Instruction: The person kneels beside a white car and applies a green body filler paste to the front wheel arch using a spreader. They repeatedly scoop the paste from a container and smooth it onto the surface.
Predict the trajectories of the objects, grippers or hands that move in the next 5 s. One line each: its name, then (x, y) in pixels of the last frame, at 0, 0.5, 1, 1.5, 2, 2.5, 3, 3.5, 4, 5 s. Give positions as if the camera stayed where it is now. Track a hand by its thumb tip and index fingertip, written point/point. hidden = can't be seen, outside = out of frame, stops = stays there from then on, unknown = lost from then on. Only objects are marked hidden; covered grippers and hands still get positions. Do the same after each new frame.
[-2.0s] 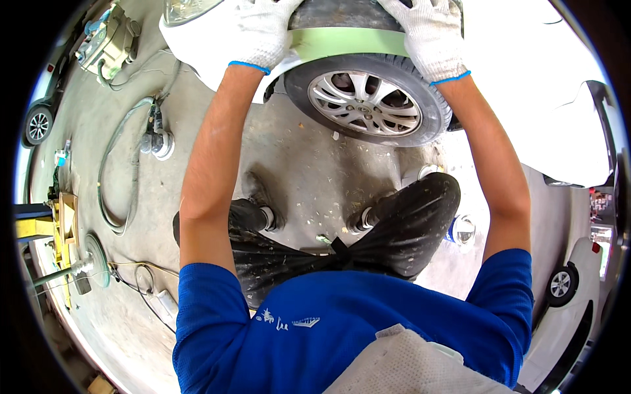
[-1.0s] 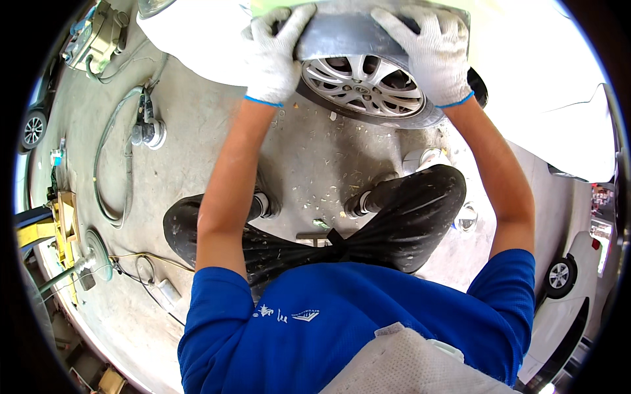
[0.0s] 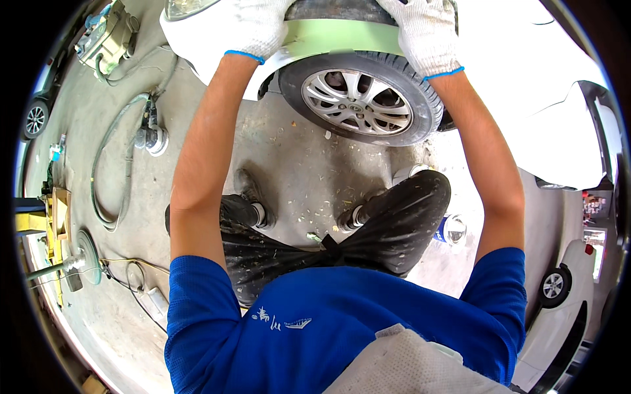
wide metal filler spreader: (345, 9) (345, 45) (365, 83) (358, 71) (346, 10) (344, 18) (351, 57) (353, 55) (344, 25) (370, 86)
left hand: (278, 13)/outside (290, 46)/(322, 15) (324, 93)/(340, 70) (297, 83)/(321, 55) (281, 14)/outside (282, 17)/outside (300, 67)/(322, 38) (295, 66)/(318, 38) (277, 20)/outside (321, 92)/(342, 67)
right hand: (398, 10)/outside (395, 44)/(366, 24) (401, 89)/(379, 72) (402, 85)/(379, 59) (403, 19)/outside (404, 18)/outside (397, 58)/(367, 40) (401, 62)/(372, 39) unknown

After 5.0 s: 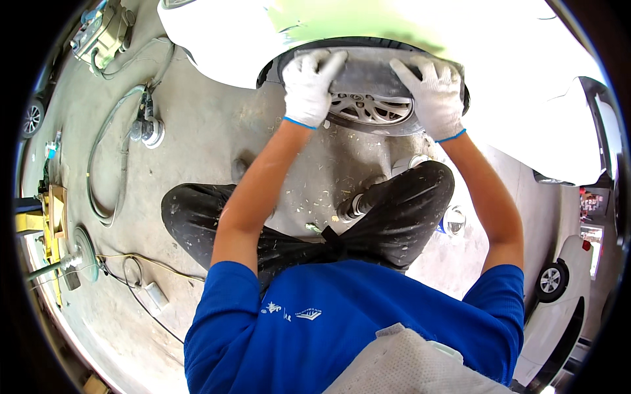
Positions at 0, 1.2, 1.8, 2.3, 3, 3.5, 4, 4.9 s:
wide metal filler spreader: (373, 72) (357, 65) outside (354, 150) (264, 164) (223, 134) (265, 143) (382, 108)
left hand: (322, 77)/(344, 52) (311, 76)/(332, 52) (283, 2)/outside (313, 163)/(331, 146) (286, 171)/(282, 164) (227, 130)/(226, 125) (268, 139)/(263, 147) (358, 113)/(378, 101)
right hand: (417, 80)/(393, 57) (396, 72)/(374, 55) (417, 7)/outside (388, 141)/(388, 136) (423, 201)/(424, 192) (437, 221)/(442, 209) (427, 217)/(427, 216) (409, 125)/(395, 102)

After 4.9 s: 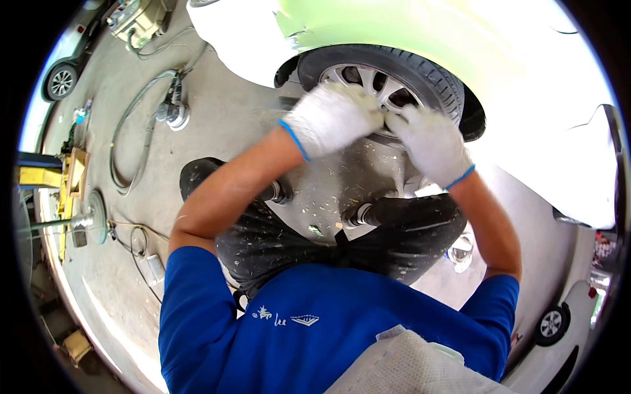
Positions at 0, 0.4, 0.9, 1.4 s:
wide metal filler spreader: (380, 120) (341, 9) (376, 13) (349, 38)
left hand: (354, 124)/(377, 113) (274, 13)/outside outside (303, 41)/(332, 15)
right hand: (407, 140)/(394, 115) (417, 26)/outside (416, 15)/outside (413, 46)/(379, 26)

